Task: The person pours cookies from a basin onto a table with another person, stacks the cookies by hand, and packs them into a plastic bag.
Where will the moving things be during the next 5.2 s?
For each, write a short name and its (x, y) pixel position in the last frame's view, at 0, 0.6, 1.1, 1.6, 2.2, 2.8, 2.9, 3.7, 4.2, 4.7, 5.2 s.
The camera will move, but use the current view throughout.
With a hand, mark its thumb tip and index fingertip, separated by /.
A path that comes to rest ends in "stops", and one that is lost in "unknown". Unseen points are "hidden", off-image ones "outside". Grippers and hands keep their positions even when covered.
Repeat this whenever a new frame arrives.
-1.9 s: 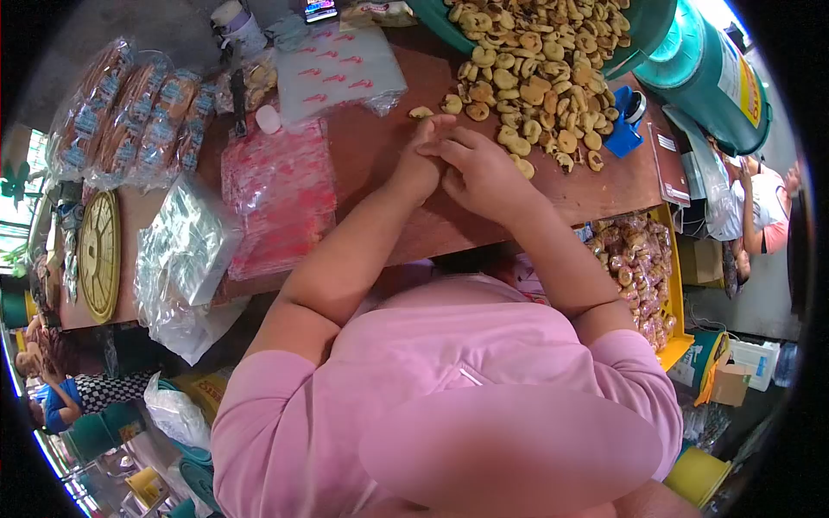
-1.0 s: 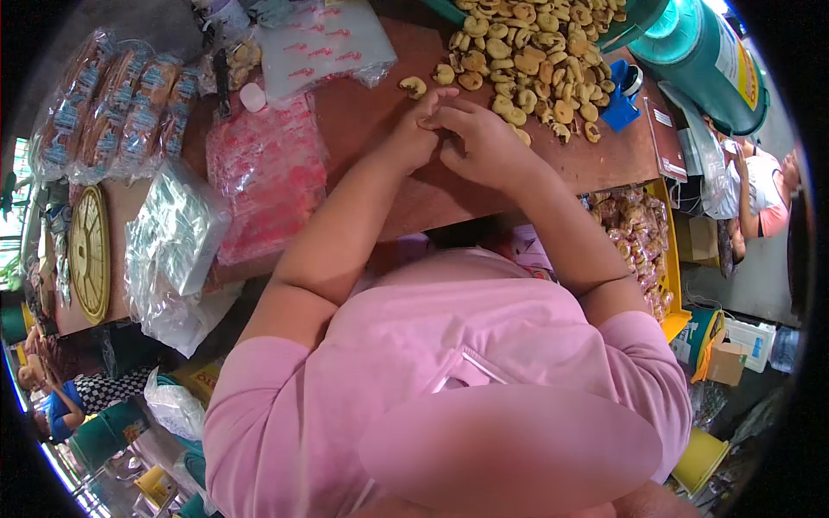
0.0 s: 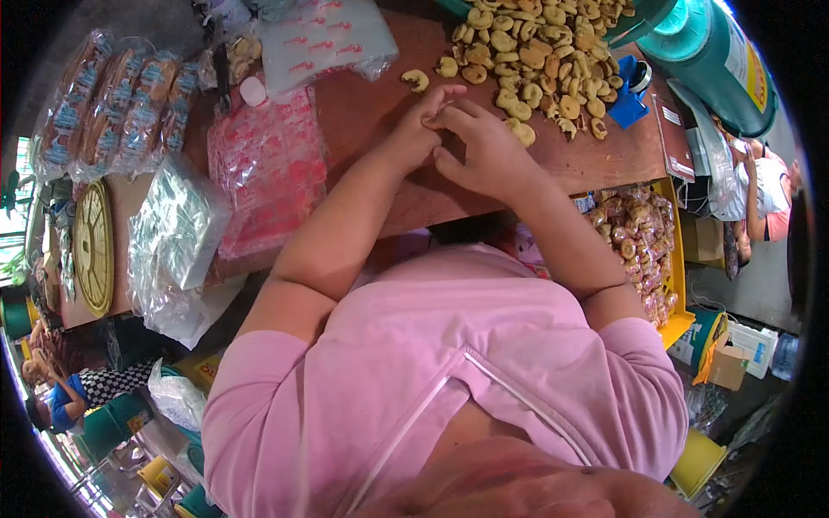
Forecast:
stack of ring-shaped cookies: hidden (451, 112) (451, 112) (451, 112) (451, 112) (466, 95) (472, 96) (495, 108) (497, 111) (456, 127) (470, 130)
left hand: (447, 128)/(465, 92) outside outside (364, 16)/(349, 3) (420, 63)/(419, 69) (464, 100)/(464, 88) (461, 94)/(470, 83) (474, 111)/(480, 88) (479, 116)/(489, 99) (446, 84)/(464, 111) (459, 91)/(483, 109)
right hand: (449, 147)/(433, 121) (479, 181)/(473, 163) (480, 186)/(474, 169) (480, 186)/(477, 174) (517, 134)/(526, 127) (499, 148)/(504, 136) (499, 140)/(505, 126) (506, 114)/(506, 99) (505, 115)/(507, 108) (475, 151)/(485, 132) (485, 136)/(498, 114)

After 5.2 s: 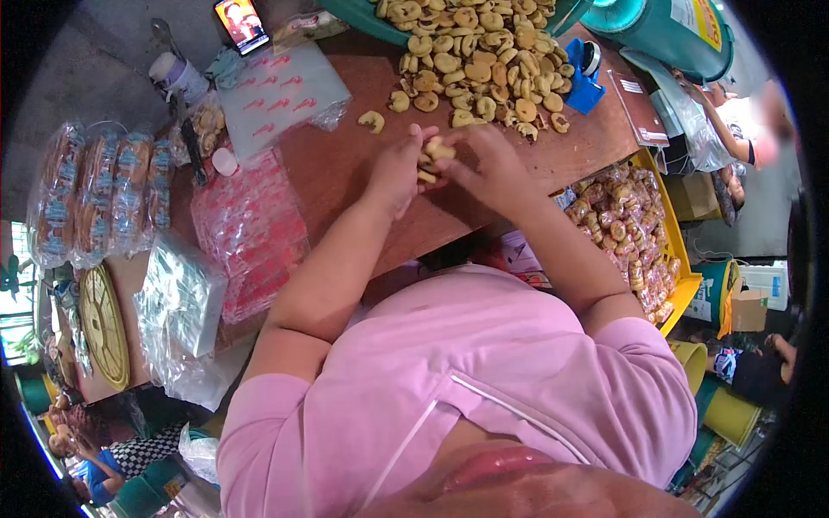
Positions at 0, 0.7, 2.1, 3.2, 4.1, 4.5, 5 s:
stack of ring-shaped cookies: (430, 161) (389, 149) (322, 130) (390, 151) (413, 168) (460, 146) (460, 155)
left hand: (411, 125)/(440, 136) (359, 110)/(386, 128) (287, 121)/(307, 118) (360, 106)/(393, 121) (386, 116)/(424, 130) (283, 201)/(263, 190) (269, 210)/(258, 209)
right hand: (443, 164)/(452, 139) (448, 114)/(438, 84) (438, 137)/(433, 119) (420, 121)/(423, 105) (410, 190)/(416, 119) (447, 173)/(467, 117) (452, 176)/(470, 119)

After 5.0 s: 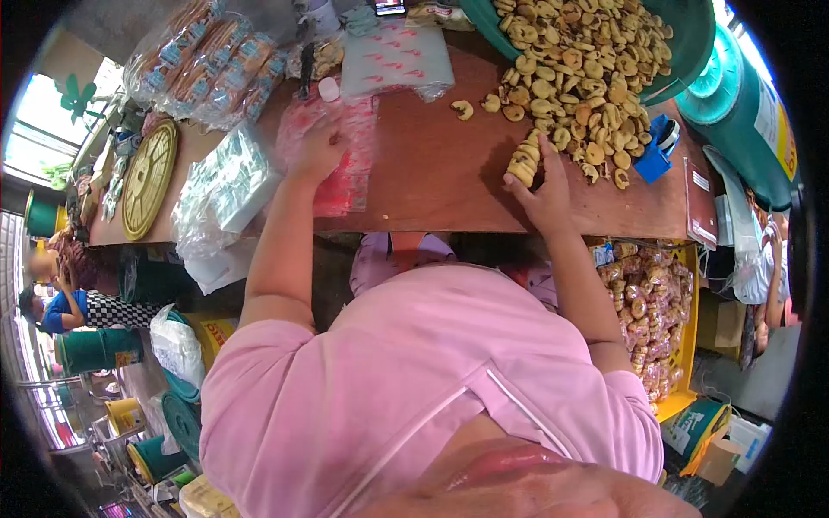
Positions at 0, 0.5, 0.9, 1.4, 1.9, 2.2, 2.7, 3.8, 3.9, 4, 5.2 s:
stack of ring-shaped cookies: (523, 161) (527, 159) (523, 160) (538, 156) (486, 182) (484, 184) (484, 182) (457, 170) (455, 169) hidden hidden
clear plastic wrapper with red print: (332, 155) (340, 152) (329, 153) (451, 151) (471, 163) (477, 164) (493, 179) (457, 173) (455, 172) (455, 168) (463, 157)
left hand: (349, 140)/(341, 135) (351, 107)/(349, 95) (344, 132)/(338, 116) (490, 208)/(495, 176) (459, 208)/(449, 147) (478, 212)/(497, 161) (475, 207)/(499, 165) (462, 190)/(492, 137) (458, 184)/(485, 135) (452, 179)/(475, 136) (438, 188)/(435, 174)
right hand: (510, 176)/(542, 135) (512, 174)/(542, 135) (509, 175)/(541, 135) (521, 166)/(558, 135) (476, 201)/(502, 149) (474, 204)/(508, 149) (509, 228)/(514, 252) (457, 195)/(460, 175) (456, 192)/(462, 177) (456, 189)/(463, 177) (454, 182)/(461, 173)

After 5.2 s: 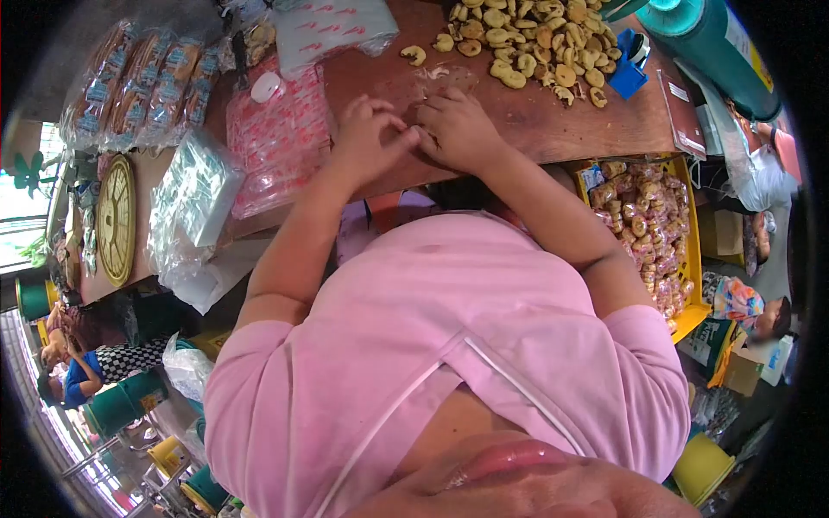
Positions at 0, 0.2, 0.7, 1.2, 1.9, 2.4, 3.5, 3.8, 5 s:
clear plastic wrapper with red print: (425, 104) (421, 103) (428, 98) (429, 98) (445, 119) (461, 130) (458, 134) (454, 140) (450, 138)
left hand: (406, 141)/(399, 127) (401, 145)/(400, 137) (412, 125)/(416, 103) (399, 85)/(385, 75) (434, 140)/(433, 112) (452, 141)/(445, 121) (445, 142)/(441, 133) (445, 139)/(442, 134) (449, 147)/(447, 132)
right hand: (422, 131)/(426, 120) (418, 125)/(424, 118) (418, 135)/(422, 113) (431, 147)/(415, 111) (441, 134)/(434, 93) (483, 167)/(487, 150) (474, 162)/(474, 146) (476, 176)/(472, 167) (461, 122)/(458, 105)

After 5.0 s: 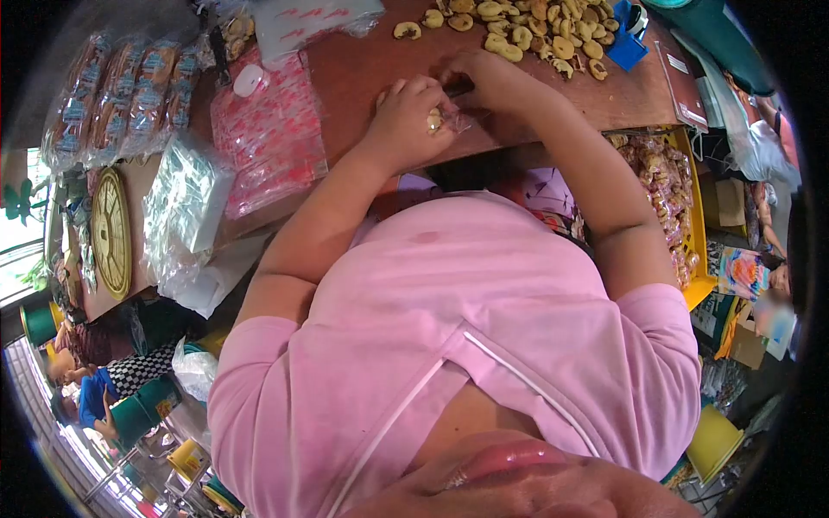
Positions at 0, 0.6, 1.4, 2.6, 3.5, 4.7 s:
left hand: (447, 127)/(444, 111) (447, 124)/(444, 94) (458, 125)/(459, 67) (463, 122)/(468, 77) (393, 145)/(424, 125) (519, 147)/(541, 117)
right hand: (458, 100)/(453, 83) (467, 118)/(458, 110) (463, 116)/(463, 100) (463, 134)/(459, 121) (461, 126)/(454, 111) (649, 79)/(646, 62)

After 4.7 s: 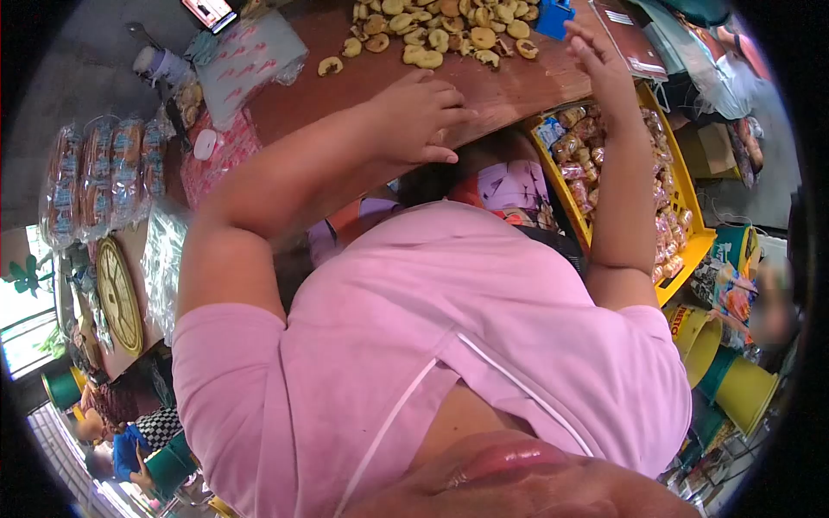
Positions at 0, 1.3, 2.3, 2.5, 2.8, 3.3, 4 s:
stack of ring-shaped cookies: hidden (422, 65) (406, 56) stops
clear plastic wrapper with red print: hidden (422, 65) (406, 56) stops
left hand: (450, 152)/(467, 116) (391, 31)/(427, 51) (364, 27)/(404, 40) stops
right hand: (574, 41)/(568, 24) outside outside outside outside outside outside

